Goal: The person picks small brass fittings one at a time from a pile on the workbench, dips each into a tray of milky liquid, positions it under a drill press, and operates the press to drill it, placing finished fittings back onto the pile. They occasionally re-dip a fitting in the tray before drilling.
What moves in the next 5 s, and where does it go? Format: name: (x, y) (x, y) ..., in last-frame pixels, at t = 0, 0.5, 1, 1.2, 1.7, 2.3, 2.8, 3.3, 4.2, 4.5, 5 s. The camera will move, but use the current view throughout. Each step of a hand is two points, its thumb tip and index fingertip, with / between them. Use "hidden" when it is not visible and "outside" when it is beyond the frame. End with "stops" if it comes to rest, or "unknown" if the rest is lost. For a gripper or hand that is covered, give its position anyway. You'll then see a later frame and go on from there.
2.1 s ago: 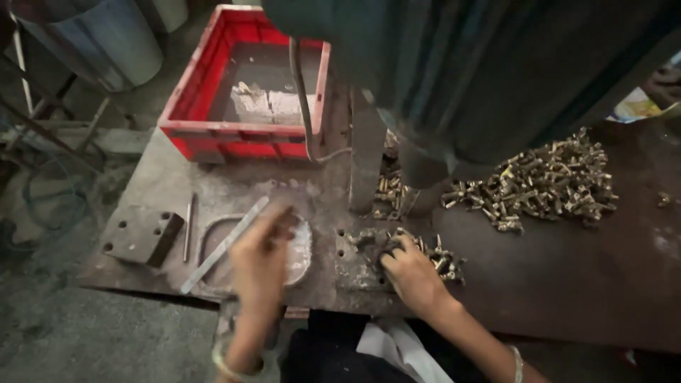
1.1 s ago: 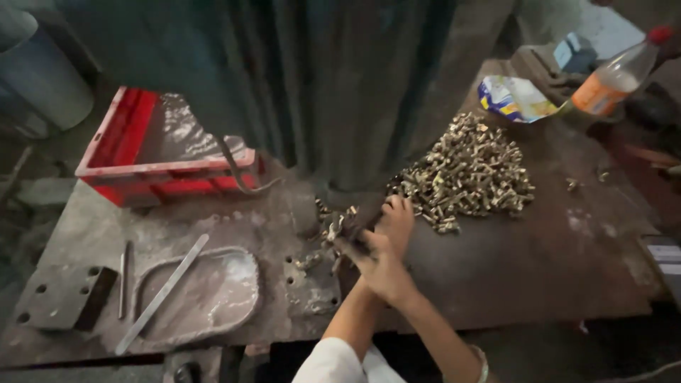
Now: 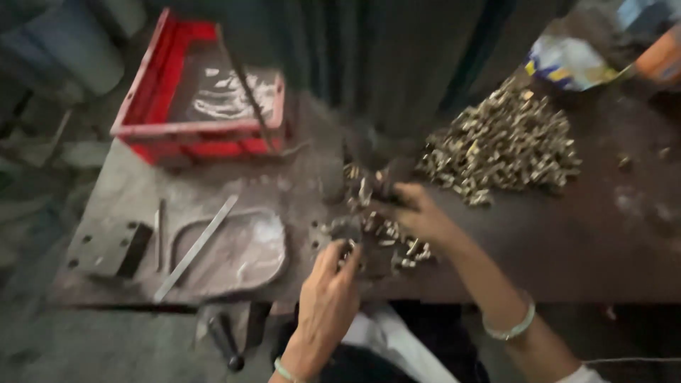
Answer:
small brass fitting: (346, 251) (343, 249) (343, 249) (343, 249) (343, 249) (343, 249) (343, 249) hidden hidden (367, 195) (362, 186)
left hand: (347, 283)/(356, 248) (387, 260)/(387, 251) (268, 260)/(272, 248) (269, 260)/(268, 248) (327, 281)/(322, 274) (335, 235)/(325, 221) (328, 260)/(322, 241) (346, 228)/(349, 197) (333, 247)/(327, 226) (363, 209)/(345, 186) (382, 231)/(386, 218)
right hand: (375, 212)/(366, 202) (373, 207)/(368, 196) (371, 205)/(366, 199) (371, 206)/(365, 200) (373, 206)/(365, 200) (371, 204)/(365, 199) (375, 211)/(368, 210) (378, 226)/(371, 214) (374, 253)/(367, 243) (375, 211)/(371, 196) (372, 199)/(358, 191)

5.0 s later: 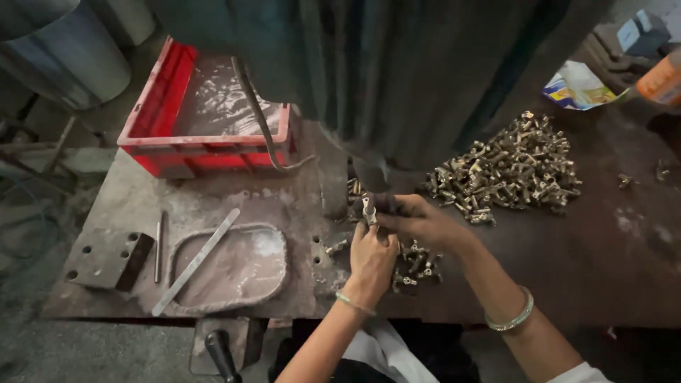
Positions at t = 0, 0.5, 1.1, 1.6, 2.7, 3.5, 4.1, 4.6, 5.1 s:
small brass fitting: (368, 207) (369, 211) (372, 211) (375, 209) (372, 210) (373, 216) (372, 219) (369, 270) (266, 184)
small brass fitting: (337, 248) (337, 248) (337, 248) (337, 248) (337, 248) (339, 251) (331, 270) (307, 226) (282, 180)
small brass fitting: hidden hidden (335, 278) (335, 278) (335, 278) (335, 278) (335, 278) (335, 278) (349, 246)
left hand: (386, 252)/(391, 239) (372, 297)/(376, 271) (385, 282)/(387, 270) (323, 295)/(325, 273) (337, 297)/(332, 286) (342, 266)/(337, 247) (334, 279)/(326, 259) (337, 272)/(342, 250) (267, 252)/(269, 243)
right hand: (378, 220)/(364, 212) (379, 222)/(365, 214) (381, 227)/(369, 215) (382, 225)/(377, 216) (377, 225)/(370, 220) (377, 228)/(370, 223) (380, 233)/(370, 230) (381, 274)/(375, 262) (398, 294)/(382, 276)

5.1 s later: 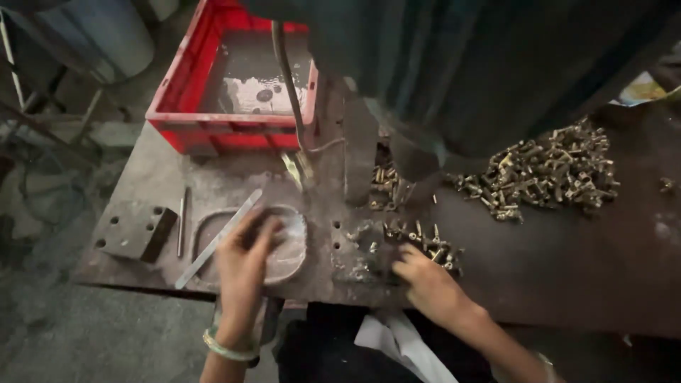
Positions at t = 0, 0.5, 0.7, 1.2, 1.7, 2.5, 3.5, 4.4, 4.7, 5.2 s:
small brass fitting: (381, 235) (396, 204) (397, 202) (405, 198) (398, 210) (396, 204) (385, 205) (389, 205) (398, 203) (402, 197)
small brass fitting: hidden hidden (360, 238) (360, 238) (360, 238) (360, 238) (360, 238) (360, 238) (361, 230) (364, 206)
small brass fitting: hidden hidden hidden (433, 257) (379, 256) (353, 264) stops
left hand: (287, 236)/(289, 227) (392, 227)/(387, 201) (369, 222)/(366, 201) (410, 262)/(408, 248) (350, 291)/(361, 260) (357, 294)/(355, 277) (289, 258)/(291, 247) (353, 279)/(350, 265) (362, 250)/(364, 231) (363, 227)/(347, 196)
right hand: (411, 289)/(396, 270) (394, 232)/(388, 215) (406, 221)/(401, 205) (375, 223)/(380, 211) (366, 223)/(374, 222) (371, 196)/(372, 193) (372, 192)/(374, 193) (376, 192)/(381, 189) (376, 189)/(379, 192) (375, 197)/(373, 191)

